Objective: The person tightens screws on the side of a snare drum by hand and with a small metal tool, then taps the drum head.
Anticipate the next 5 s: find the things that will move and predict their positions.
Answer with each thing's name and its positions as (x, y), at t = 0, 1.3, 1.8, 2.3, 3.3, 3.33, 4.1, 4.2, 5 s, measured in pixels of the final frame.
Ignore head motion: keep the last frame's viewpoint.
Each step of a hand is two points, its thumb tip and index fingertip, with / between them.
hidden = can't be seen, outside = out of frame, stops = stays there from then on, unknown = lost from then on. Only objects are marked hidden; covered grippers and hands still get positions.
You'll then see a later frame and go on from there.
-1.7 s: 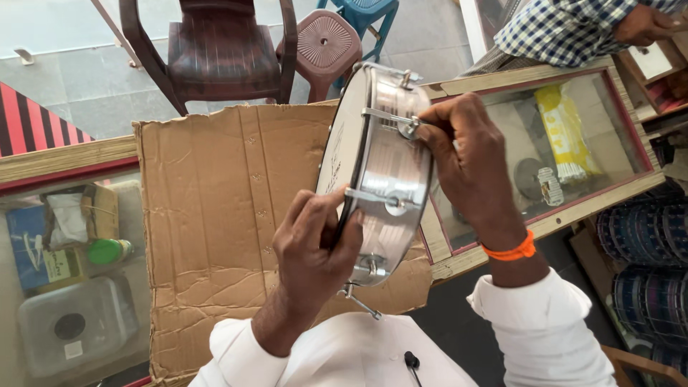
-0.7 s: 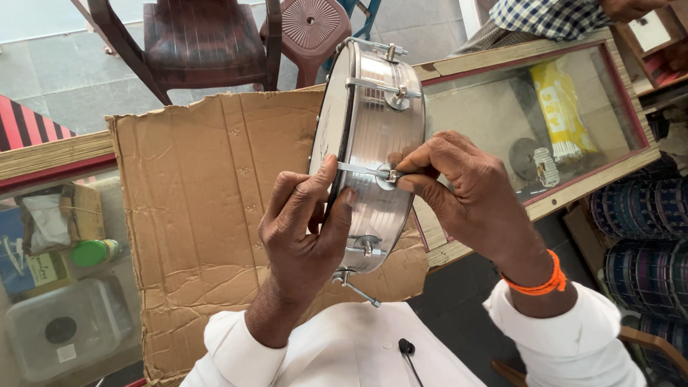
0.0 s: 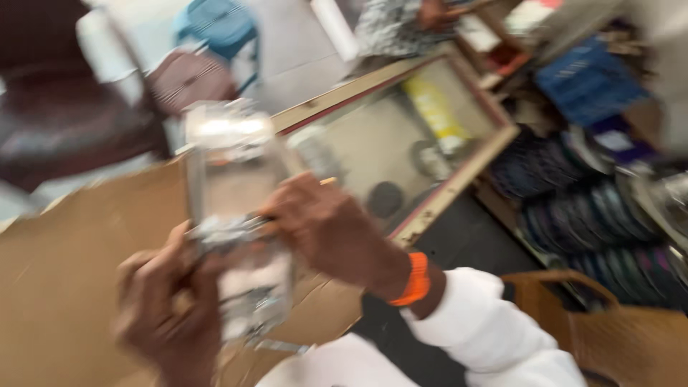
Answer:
silver snare drum: (239, 220) (237, 227) (230, 227) (228, 219) (231, 199) (231, 199) (242, 197) (247, 198) (237, 184)
small metal tension nut: hidden (196, 344) (196, 344) (196, 344) (196, 344) (196, 344) (203, 280) (210, 276) (201, 264)
left hand: (207, 264)/(179, 240) (224, 268)/(193, 245) (223, 265)/(192, 242) (218, 242)/(185, 214) (208, 189)/(194, 154) (206, 191)/(194, 156) (210, 250)/(209, 231) (205, 244)/(210, 227) (210, 244)/(184, 229)
right hand: (274, 229)/(267, 210) (271, 244)/(276, 227) (270, 242)/(272, 225) (259, 222)/(262, 206) (305, 260)/(305, 242) (302, 260)/(303, 243) (287, 253)/(289, 233) (287, 250)/(290, 228) (276, 238)/(282, 230)

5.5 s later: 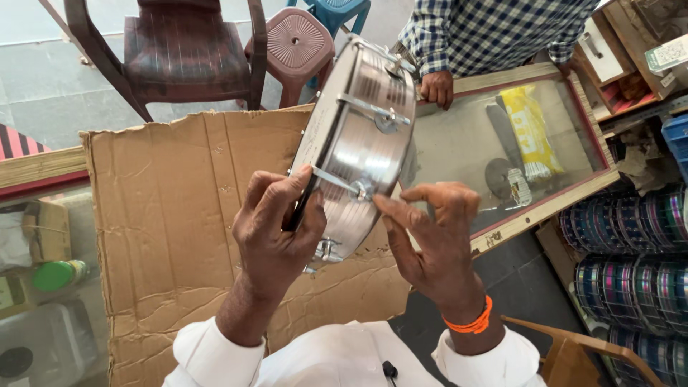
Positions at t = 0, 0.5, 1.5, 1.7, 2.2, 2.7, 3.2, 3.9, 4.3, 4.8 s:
small metal tension nut: (371, 197) (363, 195) (426, 189) (423, 191) (429, 186) (427, 182) (397, 190) (367, 204) (348, 197) (347, 197)
left hand: (314, 191)/(305, 170) (307, 191)/(292, 170) (320, 197)/(318, 199) (320, 185)/(315, 200) (335, 209)/(333, 195) (359, 219)/(339, 206) (334, 203)/(316, 175) (325, 192)/(317, 164) (326, 189)/(317, 158) (336, 184)/(319, 153)
right hand: (385, 217)/(382, 199) (361, 198)/(372, 186) (385, 205)/(401, 197) (386, 206)/(402, 194) (395, 200)/(408, 189) (395, 195)/(408, 180) (380, 198)/(397, 188) (375, 203)/(390, 192) (381, 194)/(396, 177) (381, 188)/(395, 177)

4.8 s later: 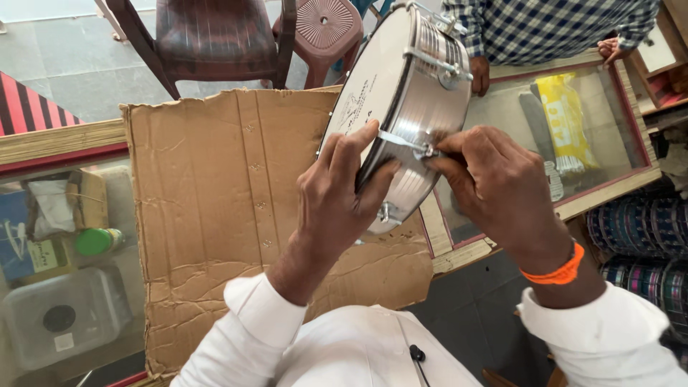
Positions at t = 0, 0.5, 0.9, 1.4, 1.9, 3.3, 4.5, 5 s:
silver snare drum: (398, 116) (395, 141) (385, 146) (376, 145) (379, 145) (388, 144) stops
left hand: (385, 157)/(372, 124) (383, 146)/(375, 112) (381, 159)/(376, 118) (381, 157)/(375, 117) (377, 156)/(373, 119) (369, 156)/(365, 117) stops
right hand: (428, 164)/(445, 153) (439, 147)/(454, 141) (439, 167)/(437, 137) (434, 166)/(451, 155) (430, 169)/(450, 147) (426, 164)/(438, 142) (427, 160)/(437, 139) (425, 157)/(436, 140)

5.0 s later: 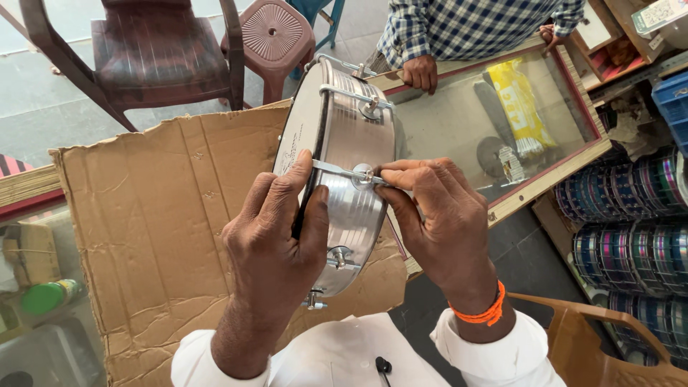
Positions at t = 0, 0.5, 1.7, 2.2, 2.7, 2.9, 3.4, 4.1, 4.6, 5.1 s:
silver snare drum: (337, 174) (339, 171) (346, 185) (341, 177) (336, 179) (336, 178) (338, 175) (337, 172) (338, 206) (338, 175)
small metal tension nut: (378, 181) (379, 180) (380, 181) (381, 187) (374, 185) (379, 185) (411, 179) (404, 179) (456, 233) (413, 231)
left hand: (320, 189)/(308, 152) (318, 191)/(307, 152) (309, 189)/(298, 155) (316, 191)/(306, 152) (312, 193)/(303, 155) (313, 193)/(303, 154) (315, 192)/(304, 155) (316, 198)/(305, 161) (288, 269)/(283, 276) (308, 247)/(305, 220)
right hand: (379, 185)/(386, 169) (378, 186)/(387, 170) (379, 189)/(378, 174) (378, 200)/(385, 170) (379, 193)/(383, 173) (381, 190)/(391, 178) (409, 180)/(410, 162) (406, 196)/(408, 176) (470, 230)/(463, 216) (419, 245)/(415, 222)

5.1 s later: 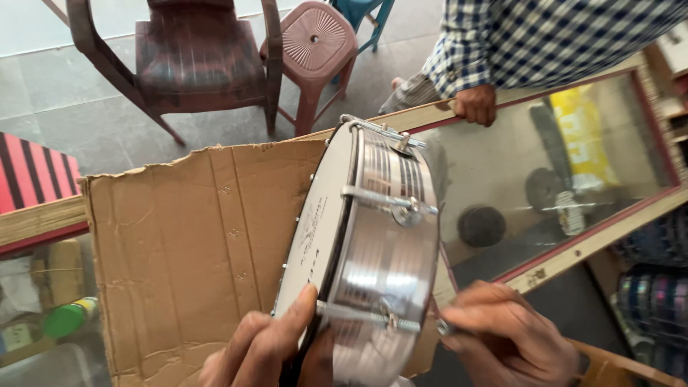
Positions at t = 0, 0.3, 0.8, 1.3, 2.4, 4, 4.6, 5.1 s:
silver snare drum: (360, 253) (351, 264) (359, 240) (367, 256) (342, 242) (376, 232) (380, 236) (350, 241)
small metal tension nut: (444, 327) (427, 309) (392, 289) (390, 294) (393, 298) (366, 290) (374, 288) (381, 296)
left hand: (317, 338)/(317, 313) (327, 318)/(309, 282) (346, 280)/(333, 252) (337, 285)/(326, 259) (286, 235)/(270, 210) unknown
right hand: (450, 346)/(448, 318) (425, 316)/(434, 296) (395, 303)/(406, 287) (393, 309)/(407, 292) (380, 313)/(400, 287) (367, 309)/(385, 284) (370, 303)/(388, 287) (378, 316)/(384, 303)

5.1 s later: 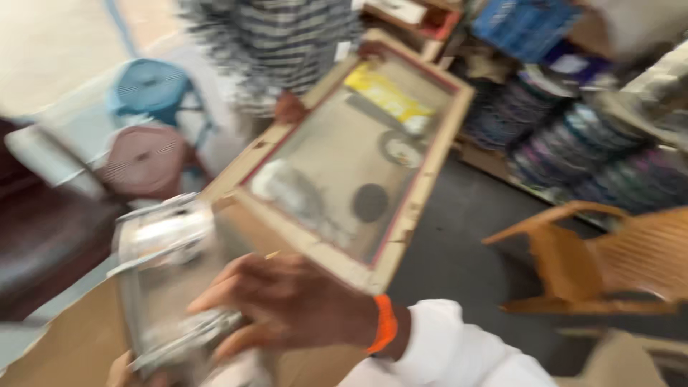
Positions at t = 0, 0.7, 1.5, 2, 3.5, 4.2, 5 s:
silver snare drum: (185, 296) (194, 311) (189, 305) (188, 303) (175, 320) (172, 319) (169, 317)
small metal tension nut: (224, 322) (244, 301) (239, 304) (238, 299) (221, 306) (217, 303) (218, 297)
left hand: (183, 341)/(156, 327) (181, 351)/(145, 333) (181, 346)/(144, 330) (179, 348)/(143, 333) (168, 350)/(134, 336) (164, 348)/(132, 335) (162, 347)/(129, 337)
right hand: (235, 339)/(226, 327) (250, 313)/(245, 279) (238, 319)/(240, 287) (242, 310)/(245, 282) (232, 312)/(220, 293) (228, 305)/(215, 292) (233, 297)/(216, 287)

